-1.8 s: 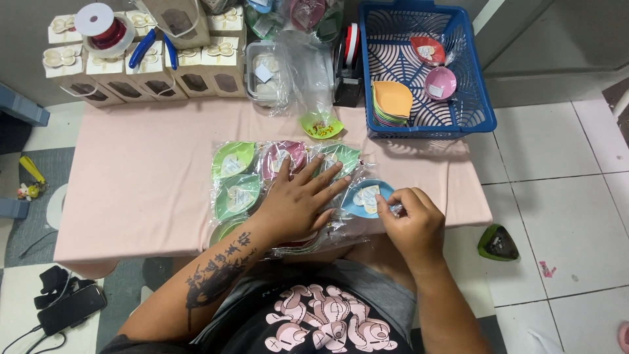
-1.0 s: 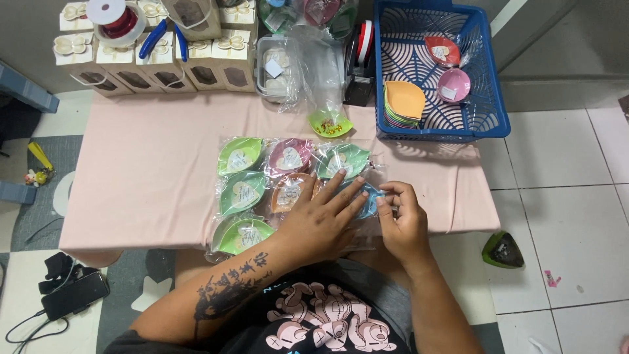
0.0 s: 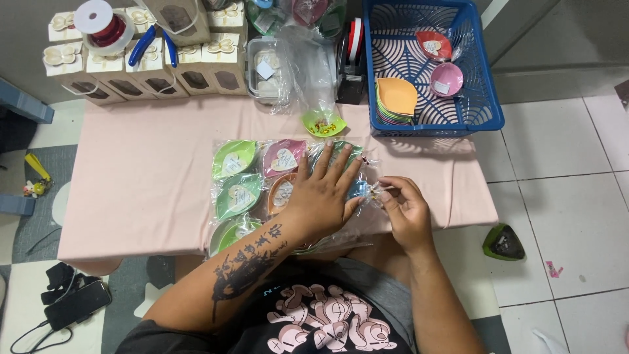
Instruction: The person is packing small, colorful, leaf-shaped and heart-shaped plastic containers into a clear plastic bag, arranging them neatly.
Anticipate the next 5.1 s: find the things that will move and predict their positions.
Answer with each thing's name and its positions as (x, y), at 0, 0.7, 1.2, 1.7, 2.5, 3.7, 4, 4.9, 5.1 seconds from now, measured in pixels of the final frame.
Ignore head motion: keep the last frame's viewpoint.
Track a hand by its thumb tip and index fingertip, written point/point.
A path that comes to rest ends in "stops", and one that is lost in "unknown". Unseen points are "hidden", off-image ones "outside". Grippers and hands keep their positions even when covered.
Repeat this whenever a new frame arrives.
wrapped red leaf dish: (433, 45) (433, 45) (433, 45) (433, 45) (433, 35) (363, 220) (356, 224) (352, 233) (351, 233)
left hand: (362, 196)/(355, 159) (361, 196)/(356, 158) (359, 193)/(355, 154) (362, 192)/(358, 146) (362, 190)/(358, 145) (360, 193)/(359, 160) (349, 205)/(357, 166) (346, 251)/(347, 202) (306, 233)/(297, 186)
right hand: (382, 191)/(380, 182) (368, 194)/(366, 183) (368, 184)/(360, 178) (457, 44)/(454, 34) (450, 26)/(452, 23) (372, 215)/(368, 200) (367, 216)/(368, 208) (365, 222)/(366, 218) (377, 217)/(370, 216)

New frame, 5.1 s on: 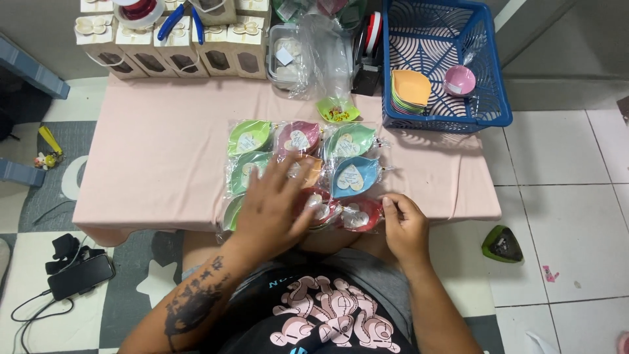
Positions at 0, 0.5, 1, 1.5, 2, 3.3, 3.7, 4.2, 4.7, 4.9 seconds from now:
large clear bag of colorful leaf dishes: (303, 175) (300, 178) (272, 171) (216, 140) (208, 140) stops
wrapped blue leaf dish: (354, 177) (359, 178) (327, 172) (266, 133) stops
wrapped red leaf dish: (360, 214) (357, 216) (326, 210) (275, 171) (279, 172) (285, 180) (278, 179) (269, 178) stops
green leaf dish holding twist ties: (338, 111) (338, 111) (338, 111) (338, 111) (338, 111) (338, 111) (338, 111) (337, 105) (322, 96) (320, 94)
pile of clear plastic bags: (326, 59) (326, 59) (326, 59) (326, 59) (326, 59) (326, 59) (326, 59) (326, 59) (332, 49) (338, 50)
left hand: (319, 207)/(313, 160) (247, 165)/(227, 151) (213, 159)/(192, 141) (142, 134)/(118, 116) (268, 176)/(269, 138) (290, 165)/(291, 159) (295, 164)/(296, 157) (311, 214)/(317, 207) (298, 97)/(312, 89) (303, 96)/(311, 94)
right hand: (387, 200)/(379, 199) (376, 188)/(399, 165) (342, 185)/(357, 160) (289, 142)/(302, 119) (300, 174)/(294, 167) (297, 175)/(301, 168) (320, 155)/(310, 144) (317, 124)/(309, 103) (336, 96)/(333, 74) (330, 104)/(327, 97)

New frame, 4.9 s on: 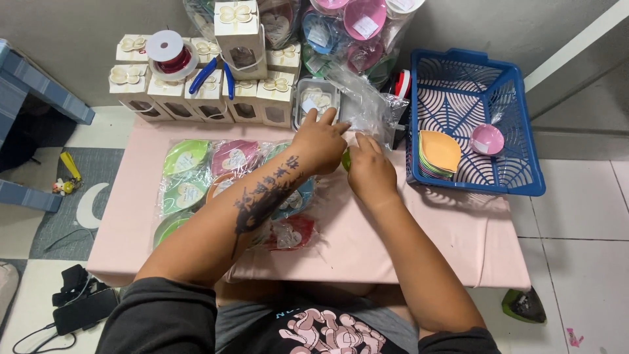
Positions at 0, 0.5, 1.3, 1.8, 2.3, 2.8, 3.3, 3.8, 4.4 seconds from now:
small clear plastic bag: hidden hidden hidden hidden hidden hidden hidden (371, 151) (374, 221)
pile of clear plastic bags: (364, 103) (365, 101) (366, 101) (365, 101) (365, 100) (364, 101) (362, 100) (356, 118) (356, 118)
left hand: (329, 151)/(337, 148) (336, 142)/(340, 133) (337, 145)/(342, 136) (338, 142)/(343, 135) (338, 142)/(344, 135) (338, 145)/(344, 137) (336, 145)/(343, 138) (336, 168)/(362, 146) (364, 213)/(364, 211)
right hand: (355, 159)/(352, 151) (356, 159)/(349, 151) (355, 145)/(357, 127) (357, 148)/(354, 129) (344, 154)/(346, 140) (345, 151)/(351, 137) (345, 157)/(355, 137) (380, 164)/(378, 150) (386, 213)/(386, 207)

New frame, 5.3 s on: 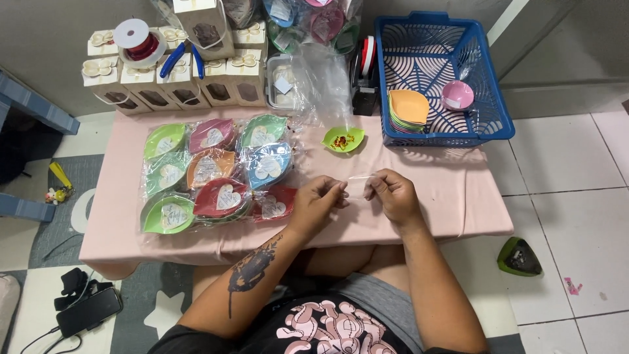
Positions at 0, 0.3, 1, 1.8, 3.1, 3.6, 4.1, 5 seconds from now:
orange leaf dish: (409, 106) (409, 106) (409, 106) (410, 104) (385, 196) (381, 194) (367, 192) (366, 194)
left hand: (343, 185)/(344, 189) (338, 181)/(338, 187) (348, 192)/(350, 188) (346, 188)/(346, 190) (338, 181)/(338, 189) (343, 182)/(341, 186) (349, 190)/(348, 180) (345, 193)/(351, 176)
right hand: (371, 177)/(367, 185) (373, 184)/(376, 181) (366, 181)/(363, 186) (429, 101)/(433, 99) (400, 194)/(405, 190) (399, 191)/(402, 187) (386, 190)/(387, 182) (384, 189)/(381, 178)

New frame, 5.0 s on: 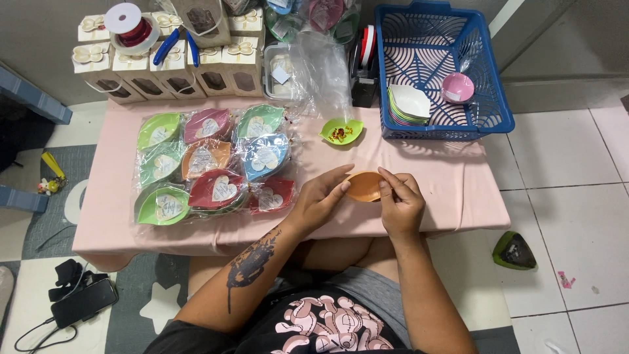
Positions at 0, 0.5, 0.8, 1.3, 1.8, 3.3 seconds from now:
orange leaf dish: (365, 186) (354, 189) (356, 190) (368, 181) (350, 186) (311, 209)
small clear plastic bag: (356, 184) (351, 185) (353, 186) (365, 181) (350, 183) (313, 208)
left hand: (343, 185)/(350, 167) (356, 197)/(357, 165) (357, 201)/(355, 166) (351, 191)/(351, 166) (345, 185)/(346, 171) (293, 218)/(299, 199)
right hand: (383, 181)/(380, 170) (378, 189)/(375, 181) (376, 184)/(373, 175) (400, 175)/(394, 166) (379, 185)/(378, 180) (278, 78)/(279, 82)

